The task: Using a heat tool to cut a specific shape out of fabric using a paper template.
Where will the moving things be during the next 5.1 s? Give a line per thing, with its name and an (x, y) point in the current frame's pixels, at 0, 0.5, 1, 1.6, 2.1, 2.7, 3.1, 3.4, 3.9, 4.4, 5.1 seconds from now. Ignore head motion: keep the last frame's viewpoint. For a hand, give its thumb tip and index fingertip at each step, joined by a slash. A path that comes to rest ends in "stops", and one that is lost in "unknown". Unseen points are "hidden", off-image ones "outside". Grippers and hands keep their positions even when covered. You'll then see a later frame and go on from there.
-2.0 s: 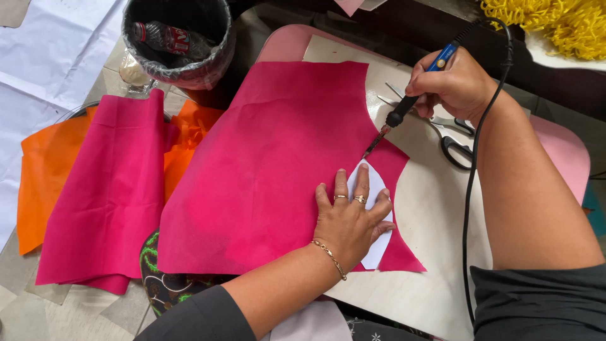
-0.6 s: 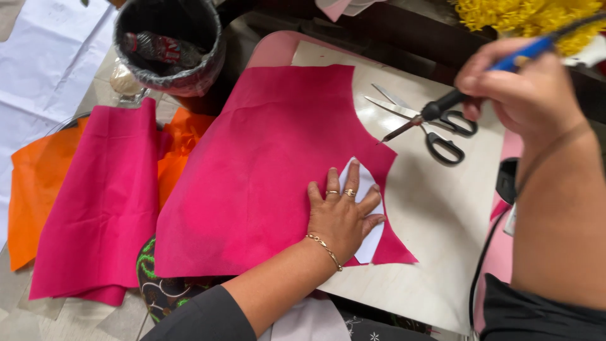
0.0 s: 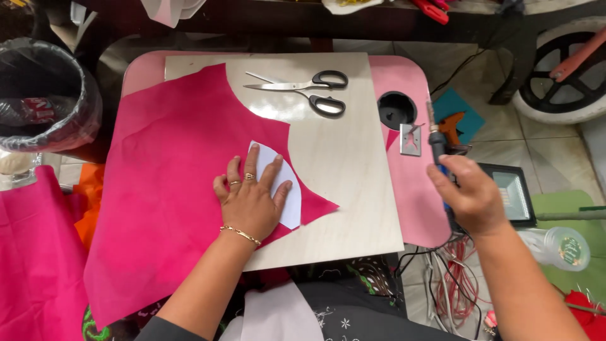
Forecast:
blue soldering iron: (440, 161) (423, 166) stops
pink fabric sheet with cutouts: (185, 185) (185, 185) (185, 185) (183, 185) (177, 189) (174, 194) (169, 194) stops
white paper petal template: (276, 185) (276, 185) (276, 185) (276, 185) (276, 185) (272, 183) (271, 180) (274, 178) (321, 176) (309, 190) (333, 270)
pink fabric petal: hidden hidden hidden hidden hidden hidden hidden hidden hidden (290, 136) (306, 216)
left hand: (288, 184)/(279, 159) (286, 178)/(277, 156) (290, 185)/(276, 154) (294, 189)/(264, 151) (290, 188)/(262, 151) (253, 166)/(257, 156) (240, 163)/(241, 136) (236, 162)/(238, 137) (239, 159)/(240, 137) (286, 174)/(293, 173) (282, 223)/(319, 237)
right hand: (440, 172)/(432, 166) (434, 173)/(415, 170) (418, 179)/(415, 170) (325, 171)/(324, 165) (314, 77)/(306, 72) (276, 190)/(290, 151) (264, 161)/(284, 131) (269, 163)/(281, 135) (321, 156)/(337, 133) (300, 168)/(320, 158) (332, 240)/(337, 242)

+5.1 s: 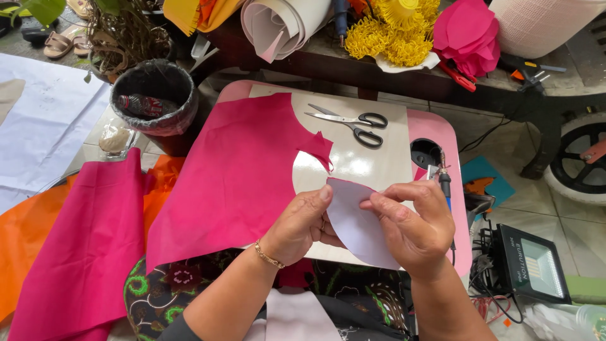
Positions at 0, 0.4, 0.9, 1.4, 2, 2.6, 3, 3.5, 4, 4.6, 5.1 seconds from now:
white paper petal template: (363, 223) (357, 247) (327, 229) (325, 239) (326, 229) (448, 292) (379, 259) (376, 254) (369, 270) (384, 279) (448, 70)
pink fabric petal: (348, 181) (344, 214) (328, 215) (313, 216) (285, 224) (280, 179) (317, 169) (310, 160) (307, 165) (302, 164) outside
left hand: (329, 185)/(353, 207) (320, 200)/(362, 223) (298, 220)/(327, 215) (293, 216)/(305, 208) (317, 225)/(308, 216) (248, 169)/(256, 170) (279, 154)/(288, 159) (270, 149)/(277, 154) (266, 150)/(274, 155) (262, 150)/(270, 157) (291, 204)/(282, 168)
right hand: (366, 198)/(370, 197) (367, 211)/(368, 209) (328, 232)/(333, 205) (323, 238)/(336, 211) (332, 226)/(342, 202) (434, 235)/(423, 280) (354, 210)/(350, 218) (365, 206)/(367, 194) (355, 201)/(351, 218) (364, 217)/(357, 186) (457, 4)/(453, 9)

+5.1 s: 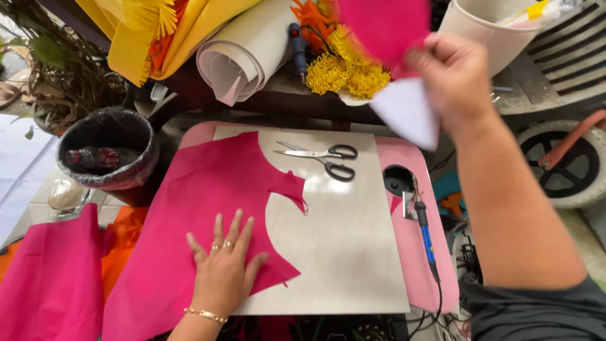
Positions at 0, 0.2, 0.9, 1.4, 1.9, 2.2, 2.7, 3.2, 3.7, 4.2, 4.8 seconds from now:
pink fabric sheet with cutouts: (199, 232) (199, 232) (203, 232) (201, 268) (212, 280) (209, 273) stops
white paper petal template: (407, 112) (445, 46) (411, 115) (318, 266) outside (300, 209) (272, 221) (274, 217) stops
pink fabric petal: (383, 24) outside (415, 76) stops
left hand: (265, 256)/(252, 219) (267, 260)/(251, 222) (268, 257)/(254, 223) (263, 288)/(256, 263) (268, 276)/(268, 254) (276, 262)/(259, 219) (268, 246)/(251, 218) (270, 235)/(259, 200) (279, 233)/(264, 197) (280, 234)/(265, 195) (279, 234)/(270, 197)
right hand: (406, 50)/(404, 54) (445, 9)/(456, 15) (413, 71)/(416, 76) (298, 236)/(304, 225) (382, 298)/(364, 285) (310, 171)/(306, 174) (311, 243)/(310, 229) (312, 246)/(311, 232) (313, 246)/(312, 233) (313, 246)/(309, 229) (301, 259)/(294, 238)

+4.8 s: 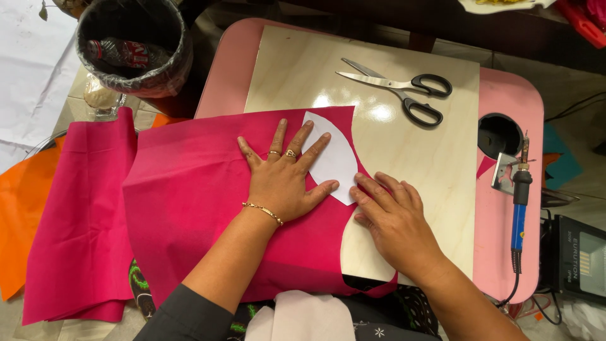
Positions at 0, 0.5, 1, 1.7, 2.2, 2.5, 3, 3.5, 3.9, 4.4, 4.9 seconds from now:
blue soldering iron: (519, 205) (519, 205) (519, 205) (514, 207) (544, 222) (512, 198) (449, 149) (392, 129) (385, 130) (389, 130) (382, 132)
left hand: (334, 185)/(329, 135) (335, 185)/(330, 137) (337, 184)/(326, 134) (341, 185)/(324, 136) (341, 185)/(324, 136) (341, 181)/(326, 136) (335, 179)/(323, 130) (335, 183)/(320, 130) (335, 185)/(319, 128) stops
right hand: (356, 216)/(351, 190) (355, 216)/(352, 191) (576, 223)/(574, 218) (525, 229)/(508, 215) (539, 236)/(539, 235) unknown

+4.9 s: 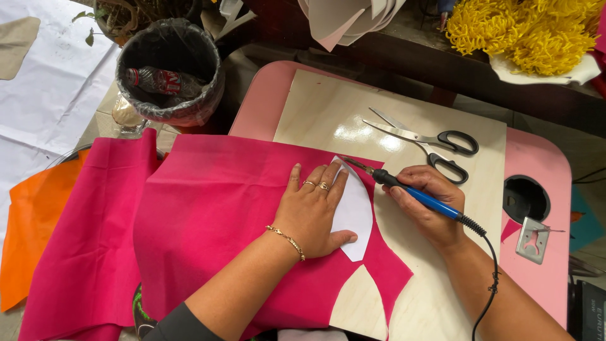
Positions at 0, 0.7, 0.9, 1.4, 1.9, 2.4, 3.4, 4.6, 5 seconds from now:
blue soldering iron: (405, 189) (401, 188) (401, 188) (401, 188) (401, 193) (404, 198) (410, 206) (419, 223) (419, 227)
right hand: (391, 190)/(396, 178) (388, 191)/(393, 177) (387, 191)/(393, 176) (386, 192)/(392, 178) (387, 194)/(392, 182) (390, 197)/(395, 185) (397, 205)/(401, 193) (406, 221)/(408, 208) (407, 227)/(410, 212)

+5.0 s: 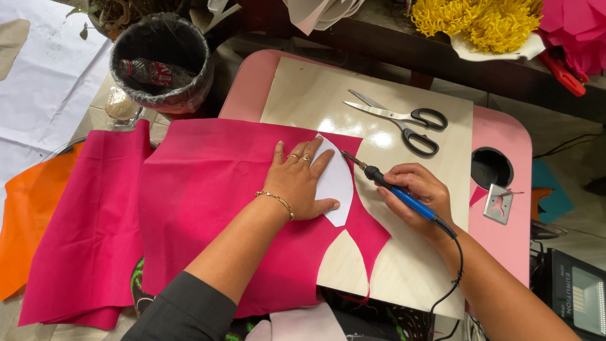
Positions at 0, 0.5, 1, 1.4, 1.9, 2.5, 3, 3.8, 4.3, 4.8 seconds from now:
blue soldering iron: (392, 189) (392, 195) (392, 199) (391, 195) (387, 184) (382, 179) (387, 187) (391, 201) (390, 207) (391, 213)
left hand: (339, 203)/(330, 152) (340, 203)/(330, 152) (339, 204)/(336, 156) (338, 204)/(336, 158) (338, 204)/(336, 157) (337, 204)/(336, 157) (337, 204)/(335, 157) (339, 207)/(336, 157) (340, 208)/(337, 157) (341, 209)/(339, 163)
right hand: (383, 191)/(386, 178) (384, 197)/(386, 182) (385, 201)/(385, 186) (383, 197)/(384, 183) (377, 183)/(379, 172) (372, 180)/(373, 167) (378, 188)/(379, 175) (383, 203)/(384, 190) (383, 209)/(383, 197) (382, 215)/(384, 204)

